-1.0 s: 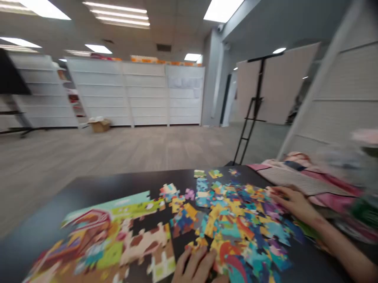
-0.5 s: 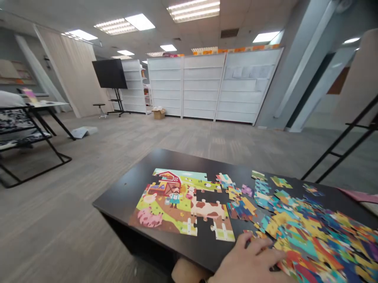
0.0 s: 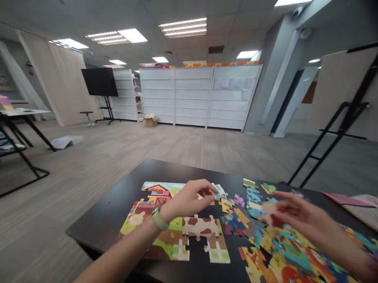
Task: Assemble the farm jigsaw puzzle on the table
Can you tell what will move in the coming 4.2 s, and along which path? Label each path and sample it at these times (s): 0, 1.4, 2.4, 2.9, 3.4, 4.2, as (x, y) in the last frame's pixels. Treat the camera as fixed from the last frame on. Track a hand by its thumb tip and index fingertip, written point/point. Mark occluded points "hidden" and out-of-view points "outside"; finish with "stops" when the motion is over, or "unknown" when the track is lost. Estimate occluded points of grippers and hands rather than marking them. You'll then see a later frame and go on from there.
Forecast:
left hand: (215, 203)/(218, 201) (192, 208)/(195, 205) (195, 193)/(199, 190) (189, 198)/(195, 192) (191, 200)/(195, 193) (196, 199)/(199, 193)

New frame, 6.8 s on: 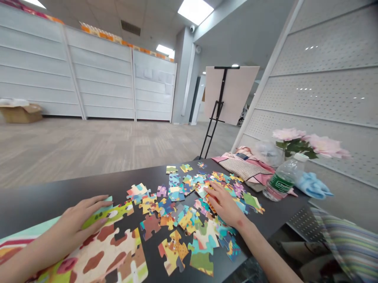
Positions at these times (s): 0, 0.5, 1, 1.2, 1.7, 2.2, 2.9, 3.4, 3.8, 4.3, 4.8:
white fence puzzle piece: hidden hidden hidden hidden (211, 197) (189, 218) outside outside stops
green and teal edge puzzle piece: (202, 258) (202, 258) (202, 258) (202, 258) (202, 258) (202, 258) (202, 258) (202, 258) (202, 258) (202, 258) (207, 247)
cream and green puzzle piece: (207, 234) (207, 234) (207, 234) (207, 234) (207, 234) (207, 234) (207, 234) (207, 234) (207, 234) (207, 234) (207, 224)
dark blue patterned puzzle piece: (231, 247) (231, 247) (231, 247) (231, 247) (231, 247) (231, 247) (231, 247) (231, 247) (231, 247) (238, 231) (242, 230)
right hand: (209, 197)/(203, 190) (215, 197)/(210, 195) (214, 227)/(211, 215) (215, 225)/(212, 217) (212, 206)/(210, 197) (184, 226)/(185, 212) outside outside unknown

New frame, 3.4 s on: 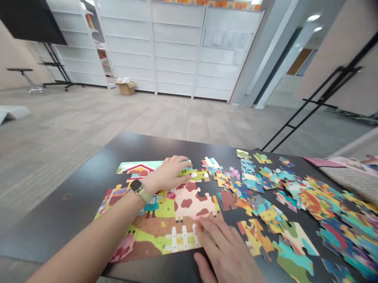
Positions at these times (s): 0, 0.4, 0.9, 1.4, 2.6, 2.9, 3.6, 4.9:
green and teal edge puzzle piece: (294, 261) (294, 261) (294, 261) (305, 268) (313, 271) (317, 272) hidden hidden
dark blue patterned puzzle piece: (341, 272) (341, 272) outside outside stops
turquoise puzzle piece: hidden hidden hidden hidden (270, 212) (270, 212) (266, 209) (317, 216)

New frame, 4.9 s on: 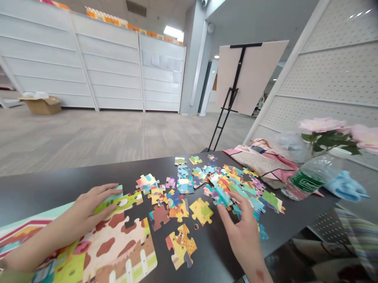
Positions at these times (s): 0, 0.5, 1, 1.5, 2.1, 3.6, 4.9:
yellow-orange puzzle piece with red corner: (181, 247) (181, 247) (186, 254) (196, 259) stops
orange puzzle piece: (179, 211) (179, 211) (179, 211) (185, 227) (179, 211) stops
blue and red puzzle piece: (175, 198) (175, 198) (175, 198) (181, 205) (186, 186) (183, 207) (183, 220)
right hand: (222, 205)/(227, 194) (200, 224)/(198, 214) (196, 254)/(189, 249) (194, 226)/(183, 216) (184, 191)/(182, 185) (179, 195)/(179, 197) (186, 203)/(175, 205)

